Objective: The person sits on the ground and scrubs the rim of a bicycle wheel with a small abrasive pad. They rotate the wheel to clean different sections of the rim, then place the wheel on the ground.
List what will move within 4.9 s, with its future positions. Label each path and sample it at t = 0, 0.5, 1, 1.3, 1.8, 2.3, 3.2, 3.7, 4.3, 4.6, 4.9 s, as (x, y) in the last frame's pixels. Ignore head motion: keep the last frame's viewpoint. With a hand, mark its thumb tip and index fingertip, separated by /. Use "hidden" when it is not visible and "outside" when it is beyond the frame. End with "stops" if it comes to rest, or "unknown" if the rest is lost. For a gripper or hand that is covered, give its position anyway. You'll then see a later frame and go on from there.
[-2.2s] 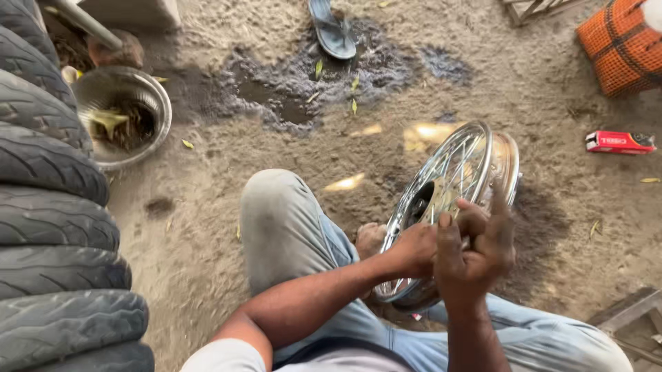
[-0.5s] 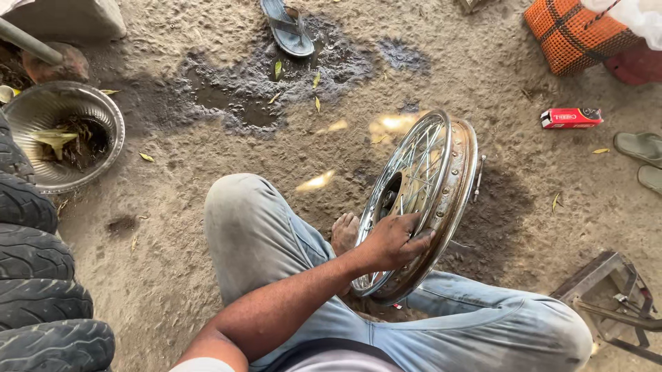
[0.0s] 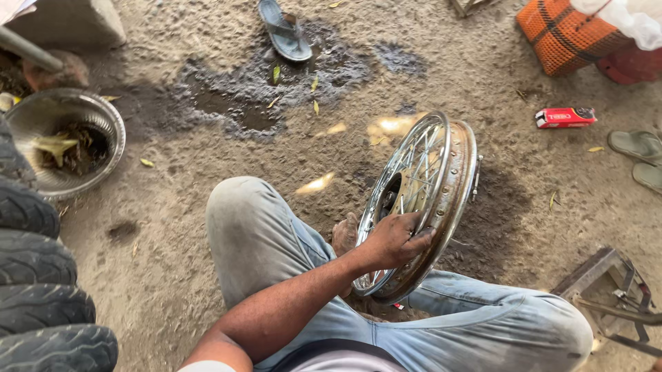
spoked metal wheel: (416, 205) (417, 207) (417, 208) (417, 207) (386, 211) (415, 205) (421, 214) (417, 205) (419, 202) (409, 208) (405, 210)
left hand: (432, 235)/(429, 227) (433, 235)/(428, 228) (433, 236)/(428, 231) (434, 235)/(421, 233) (382, 232)/(383, 225) (426, 225)/(416, 215) (441, 230)/(435, 216) (433, 235)/(431, 221) (432, 246)/(437, 214) (421, 229)/(420, 197) (424, 218)/(421, 202)

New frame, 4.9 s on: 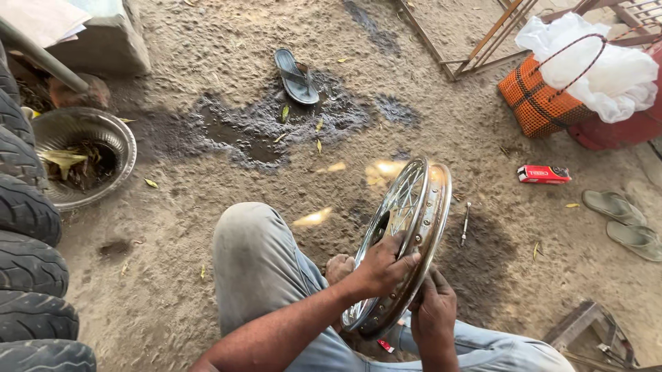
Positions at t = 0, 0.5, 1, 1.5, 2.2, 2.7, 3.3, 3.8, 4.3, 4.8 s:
spoked metal wheel: (399, 246) (399, 244) (406, 246) (409, 246) (408, 243) (413, 248) (414, 242) (410, 238) (404, 248) (409, 246)
small thin metal tool: hidden (430, 281) (450, 273) hidden hidden hidden hidden hidden (423, 303) (447, 273)
left hand: (416, 255)/(414, 240) (416, 259)/(415, 245) (431, 262)/(426, 255) (437, 261)/(430, 257) (433, 259)/(432, 247) (436, 268)/(439, 252) (439, 269)/(432, 265) (429, 259)/(429, 253) (419, 272)/(415, 263) (429, 269)/(433, 253)
right hand: (429, 270)/(416, 266) (435, 285)/(428, 295) (447, 277)/(449, 282) (452, 278)/(448, 275) (460, 279)/(447, 295) (469, 226)/(456, 229) (457, 300)/(444, 323) (450, 254)/(448, 246) (443, 293)/(432, 312) (461, 264)/(451, 269)

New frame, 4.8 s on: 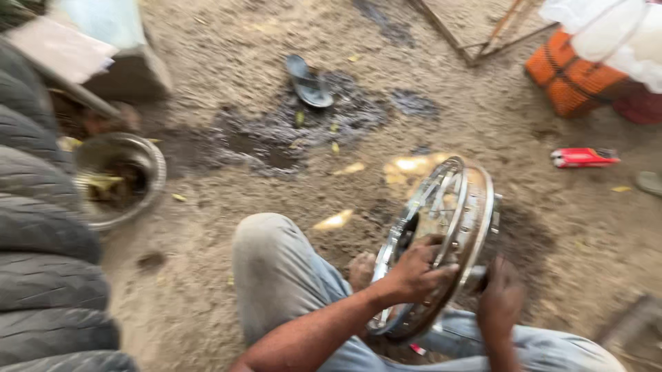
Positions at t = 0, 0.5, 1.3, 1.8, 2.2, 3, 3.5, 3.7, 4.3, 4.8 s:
small thin metal tool: (477, 273) hidden hidden hidden (484, 278) (495, 265) (502, 251) (501, 253) (497, 259) (495, 264)
left hand: (455, 270)/(459, 252) (462, 266)/(451, 249) (463, 266)/(459, 257) (450, 277)/(441, 253) (453, 271)/(444, 250) (453, 276)/(441, 255) (455, 276)/(449, 263) (456, 277)/(446, 261) (454, 275)/(444, 261) (452, 281)/(446, 267)
right hand: (491, 263)/(481, 268) (501, 269)/(483, 293) (441, 315)/(446, 316) (475, 296)/(462, 285) (487, 286)/(485, 278) (486, 266)/(488, 258) (504, 259)/(507, 241) (487, 287)/(487, 283) (495, 267)/(494, 254) (491, 275)/(489, 259)

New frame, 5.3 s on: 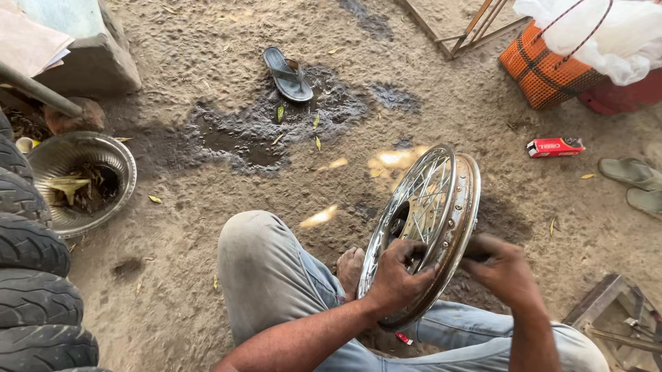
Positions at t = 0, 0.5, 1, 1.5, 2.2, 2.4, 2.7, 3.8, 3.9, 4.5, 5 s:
small thin metal tool: (472, 257) hidden hidden hidden (490, 250) (488, 250) (485, 251) (476, 271) (473, 272) (477, 271) hidden
left hand: (440, 267)/(428, 251) (437, 267)/(425, 248) (438, 267)/(426, 248) (439, 267)/(426, 246) (438, 266)/(433, 254) (439, 266)/(430, 251) (440, 267)/(434, 253) (428, 285)/(429, 257) (430, 284)/(431, 255) (427, 285)/(432, 269) (430, 283)/(428, 254)
right hand: (463, 262)/(462, 251) (456, 270)/(454, 259) (449, 276)/(445, 263) (450, 274)/(447, 263) (482, 256)/(482, 245) (444, 280)/(440, 269) (478, 261)/(476, 250) (462, 275)/(459, 263) (458, 270)/(457, 260) (460, 273)/(464, 265) (437, 288)/(434, 279)

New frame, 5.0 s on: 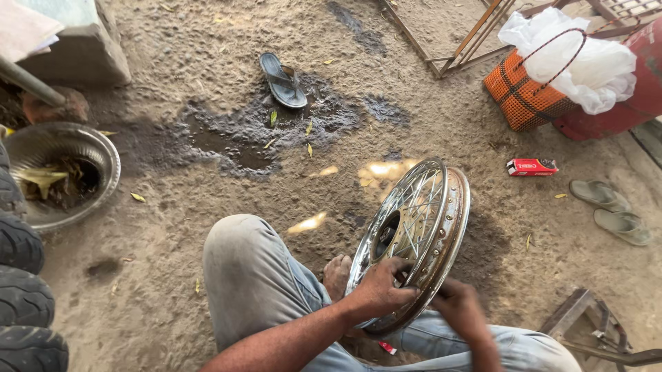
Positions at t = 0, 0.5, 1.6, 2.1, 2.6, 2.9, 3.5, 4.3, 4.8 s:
left hand: (417, 291)/(415, 264) (416, 293)/(414, 273) (412, 294)/(412, 274) (411, 292)/(406, 269) (421, 277)/(419, 273) stops
right hand: (421, 297)/(419, 289) (415, 299)/(412, 291) (428, 295)/(425, 286) (415, 301)/(413, 291) (425, 288)/(422, 294) (431, 285)/(427, 289) (429, 308)/(425, 305) (440, 277)/(433, 282) (426, 301)/(423, 300)

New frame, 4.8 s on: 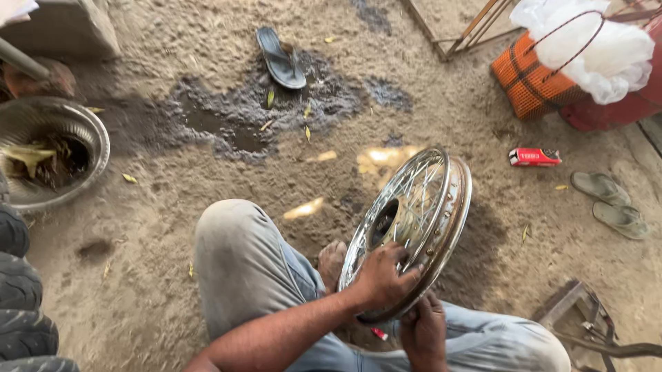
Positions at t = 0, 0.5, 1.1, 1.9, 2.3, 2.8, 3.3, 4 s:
left hand: (418, 269)/(409, 258) (415, 267)/(407, 258) (417, 264)/(405, 259) (420, 274)/(408, 257) (422, 269)/(417, 250) (422, 269)/(416, 246) (421, 271)/(414, 257) (421, 272)/(414, 259)
right hand: (420, 291)/(416, 290) (422, 274)/(417, 274) (418, 269)/(412, 266) (442, 283)/(438, 294) (435, 280)/(436, 285) (456, 239)/(451, 244) (438, 289)/(439, 302) (443, 283)/(434, 289)

